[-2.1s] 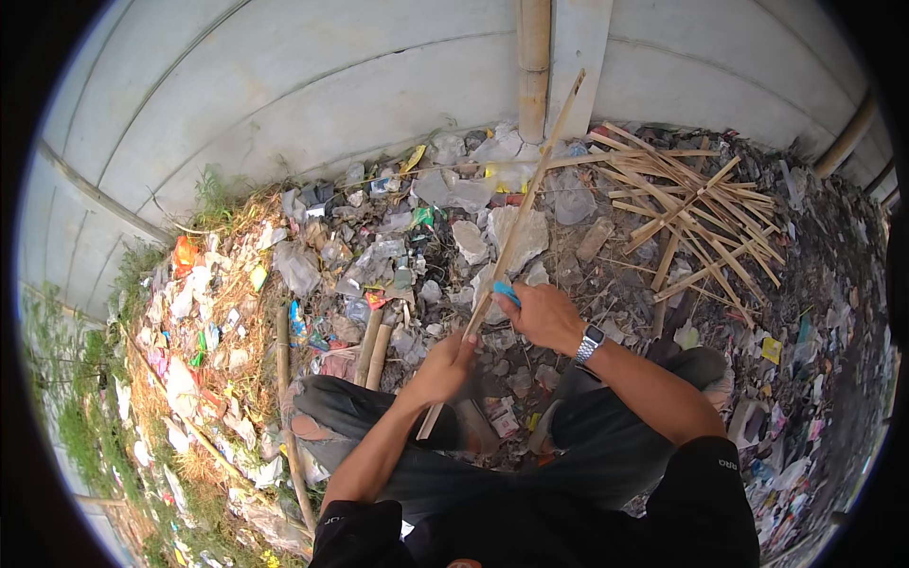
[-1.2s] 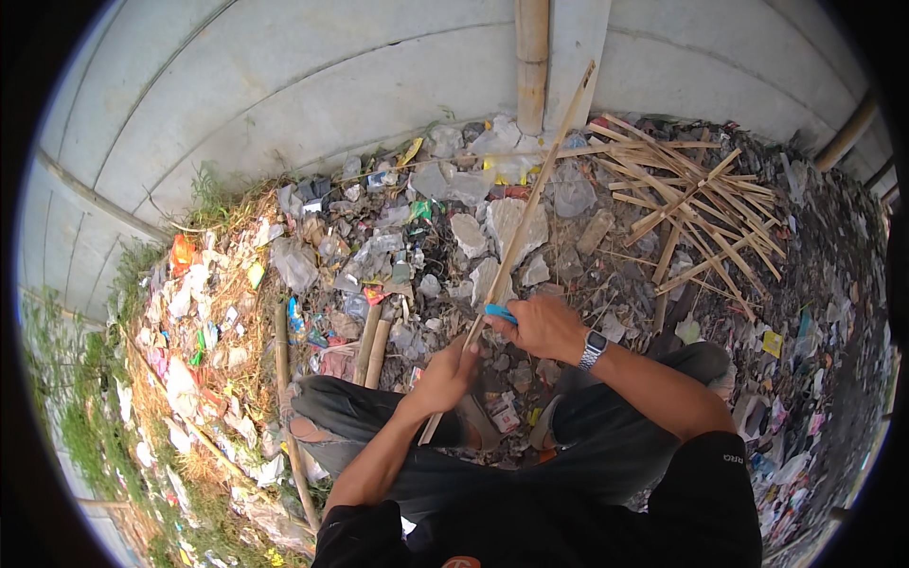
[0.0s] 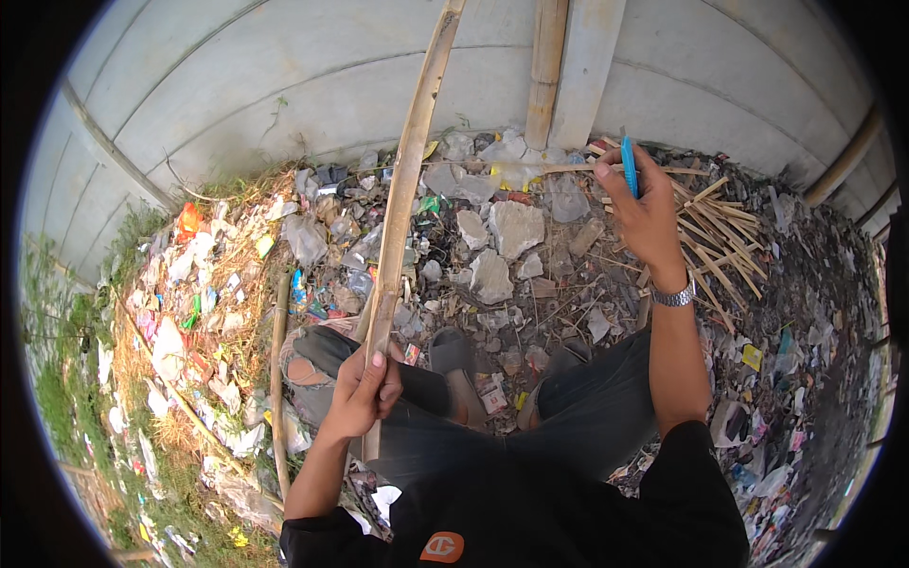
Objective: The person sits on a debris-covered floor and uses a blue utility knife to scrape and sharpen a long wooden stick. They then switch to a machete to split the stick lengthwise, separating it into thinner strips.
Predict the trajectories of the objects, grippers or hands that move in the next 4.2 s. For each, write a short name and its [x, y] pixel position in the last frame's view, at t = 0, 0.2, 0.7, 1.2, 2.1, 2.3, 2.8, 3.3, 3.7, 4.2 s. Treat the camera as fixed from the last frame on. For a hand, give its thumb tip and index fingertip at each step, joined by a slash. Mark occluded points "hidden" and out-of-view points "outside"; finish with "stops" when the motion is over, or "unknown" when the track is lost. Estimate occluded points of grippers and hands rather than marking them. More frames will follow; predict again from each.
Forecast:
long bamboo strip: [399, 213] [326, 252] [287, 326] [326, 293] [493, 288] [491, 301] [478, 289] [311, 289] [366, 243] [531, 298]
blue utility knife: [629, 168] [675, 336] [702, 419] [600, 380] [520, 338] [479, 374] [474, 392] [681, 359] [569, 339] [514, 366]
left hand: [376, 351]/[401, 356] [329, 388]/[364, 377] [319, 451]/[352, 423] [358, 451]/[384, 427] [437, 403]/[435, 412] [434, 401]/[426, 407] [421, 408]/[417, 417] [338, 436]/[353, 448] [375, 403]/[387, 420] [467, 394]/[461, 403]
right hand: [603, 165]/[604, 172] [674, 318]/[642, 329] [717, 404]/[686, 411] [606, 344]/[580, 361] [516, 341]/[515, 355] [470, 377]/[486, 390] [465, 396]/[483, 404] [682, 358]/[671, 383] [568, 344]/[562, 368] [506, 368]/[520, 379]

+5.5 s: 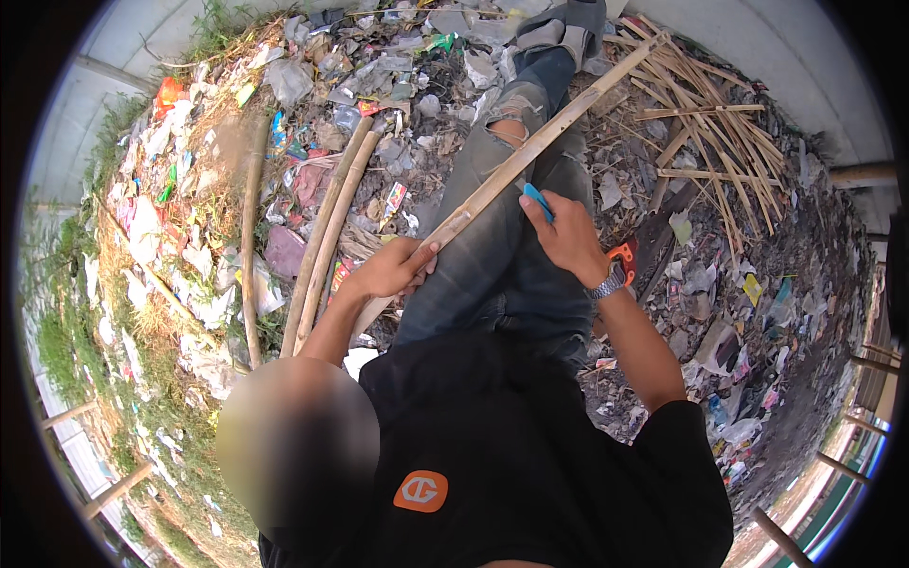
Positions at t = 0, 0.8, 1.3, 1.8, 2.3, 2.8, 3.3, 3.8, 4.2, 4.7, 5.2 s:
long bamboo strip: [517, 163] [504, 169] [512, 179] [516, 173] [496, 207] [508, 170] [501, 181] [483, 169] [508, 184] [498, 183] [493, 189]
blue utility knife: [538, 200] [509, 189] [538, 197] [559, 150] [707, 171] [545, 152] [484, 214] [628, 153] [485, 221] [502, 202] [479, 233]
left hand: [438, 243]/[423, 274] [445, 238]/[425, 262] [434, 254]/[417, 273] [432, 252]/[416, 266] [329, 313]/[322, 314] [414, 260]/[403, 249] [447, 234]/[433, 221] [387, 258]/[376, 254] [442, 232]/[434, 222] [434, 239]/[424, 234] [437, 245]/[424, 246]
right hand: [523, 201]/[543, 219] [496, 191]/[521, 209] [525, 199]/[549, 217] [551, 147]/[568, 172] [700, 160]/[693, 184] [536, 151]/[537, 170] [471, 217]/[497, 233] [619, 150]/[620, 170] [472, 223]/[500, 236] [505, 198]/[526, 217] [472, 233]/[500, 244]

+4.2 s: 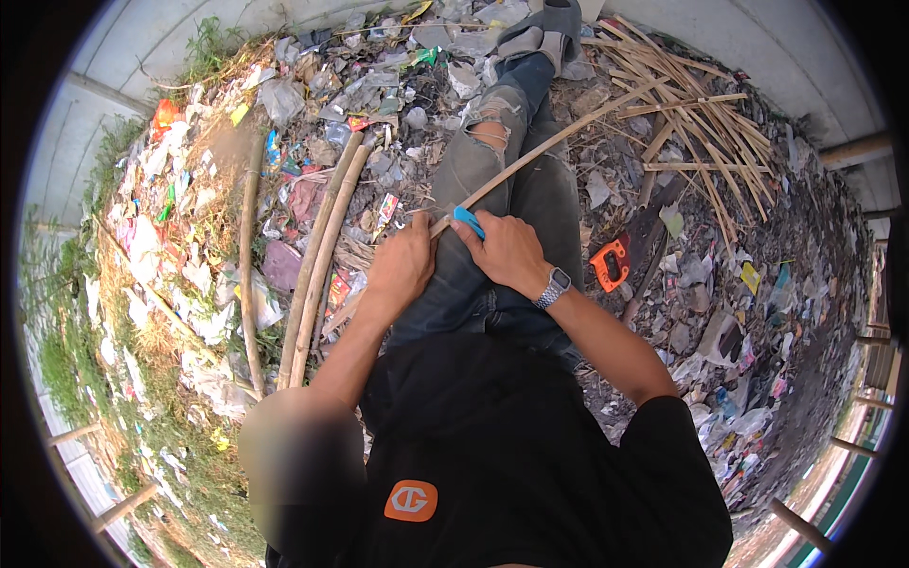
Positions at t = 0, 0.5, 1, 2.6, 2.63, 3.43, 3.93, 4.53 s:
blue utility knife: [470, 222] [487, 203] [465, 233] [571, 157] [563, 159] [485, 211] [492, 209] [618, 122]
left hand: [430, 235]/[421, 226] [422, 243]/[412, 238] [425, 248]/[413, 250] [388, 275]/[377, 274] [389, 274]/[378, 273] [401, 273]/[396, 280] [395, 277]/[385, 280] [380, 290]/[370, 298]
right hand: [457, 223]/[486, 236] [488, 198]/[511, 216] [458, 232]/[487, 243] [553, 156]/[566, 180] [550, 158]/[564, 182] [473, 215]/[498, 227] [481, 212]/[507, 225] [592, 121]/[600, 151]

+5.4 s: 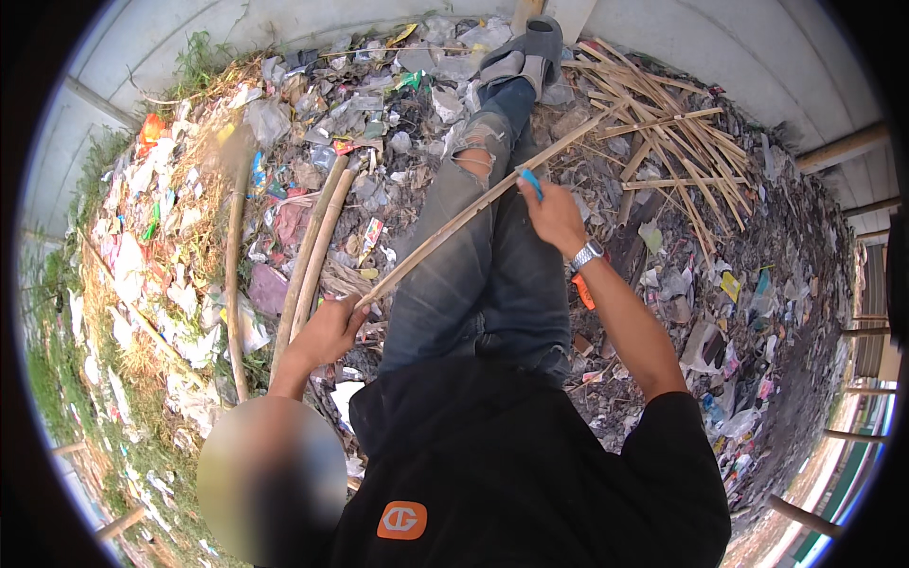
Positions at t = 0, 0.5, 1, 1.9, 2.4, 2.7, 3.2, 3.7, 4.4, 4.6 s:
long bamboo strip: [466, 214] [467, 212] [485, 214] [476, 215] [468, 219] [458, 208] [467, 209] [448, 231] [410, 274] [416, 258]
blue utility knife: [531, 182] [658, 167] [578, 171] [591, 160] [556, 150] [455, 242] [453, 250] [448, 250] [497, 215] [510, 194]
left hand: [369, 307]/[361, 310] [338, 321]/[331, 324] [351, 318]/[337, 315] [358, 296]/[349, 309] [388, 306]/[377, 299] [430, 259]/[405, 261] [431, 261]/[409, 250] [399, 298]/[383, 284] [315, 377]/[303, 352] [327, 359]/[314, 339]
right hand: [520, 182]/[534, 201] [659, 157]/[638, 178] [561, 151]/[565, 170] [576, 137]/[579, 158] [545, 150]/[548, 166] [453, 254]/[473, 256] [445, 254]/[470, 266] [439, 253]/[462, 267] [489, 216]/[511, 228] [500, 197]/[523, 207]

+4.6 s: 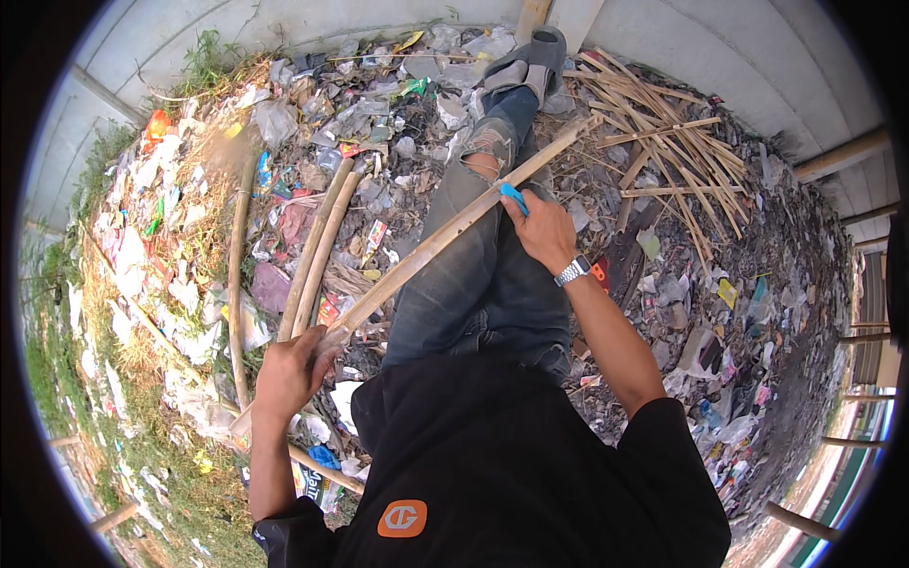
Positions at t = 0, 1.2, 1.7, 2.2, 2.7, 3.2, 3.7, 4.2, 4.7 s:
long bamboo strip: [422, 256] [425, 251] [427, 248] [468, 218] [468, 216] [459, 220] [431, 252] [474, 200] [476, 201]
blue utility knife: [514, 197] [520, 171] [594, 163] [510, 212] [468, 254] [459, 259] [541, 190] [468, 262] [522, 248]
left hand: [332, 352]/[320, 332] [338, 332]/[326, 317] [336, 334]/[324, 321] [430, 277]/[414, 260] [442, 257]/[423, 242] [423, 273]/[407, 252] [322, 380]/[311, 359] [425, 272]/[417, 264] [424, 266]/[418, 265]
right hand: [504, 200]/[526, 210] [503, 175]/[507, 180] [585, 137]/[574, 144] [505, 212]/[513, 227] [458, 257]/[480, 274] [449, 259]/[475, 274] [528, 189]/[537, 212] [455, 267]/[480, 276] [509, 257]/[522, 257]

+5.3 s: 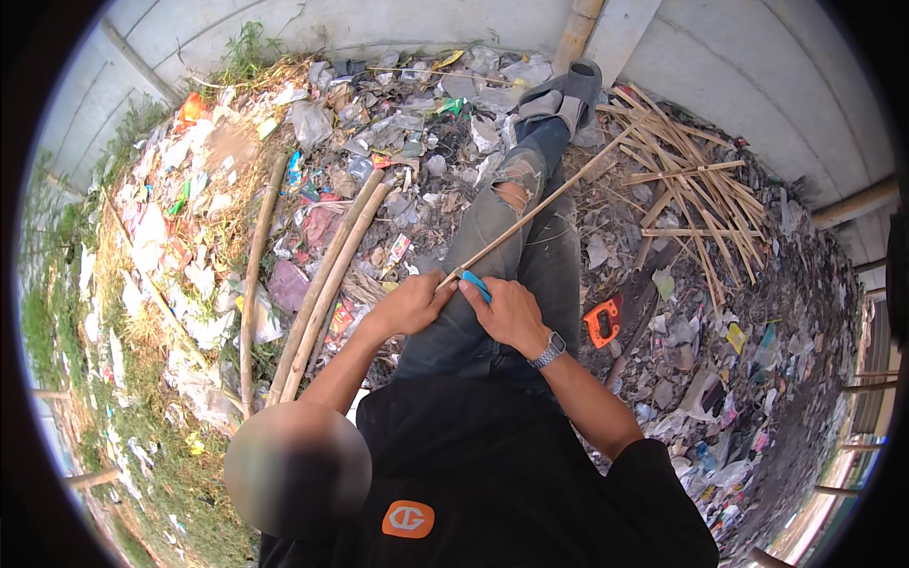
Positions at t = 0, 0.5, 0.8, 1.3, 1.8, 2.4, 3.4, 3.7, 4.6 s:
long bamboo strip: [508, 233] [495, 241] [464, 277] [462, 252] [465, 251] [468, 243] [504, 225] [493, 238] [494, 243]
blue utility knife: [476, 284] [465, 289] [532, 241] [601, 231] [609, 191] [577, 218] [481, 275] [481, 274] [490, 280]
left hand: [453, 285]/[440, 289] [427, 307]/[416, 306] [361, 367]/[347, 364] [360, 354]/[347, 357] [347, 343]/[337, 340] [339, 347]/[332, 348] [454, 280]/[436, 284] [435, 297]/[418, 292] [432, 314]/[408, 312]
right hand: [464, 285]/[485, 301] [453, 292]/[479, 305] [523, 238]/[536, 263] [574, 236]/[587, 222] [586, 178]/[589, 180] [563, 232]/[571, 214] [468, 274]/[488, 294] [469, 275]/[489, 295] [478, 283]/[505, 298]

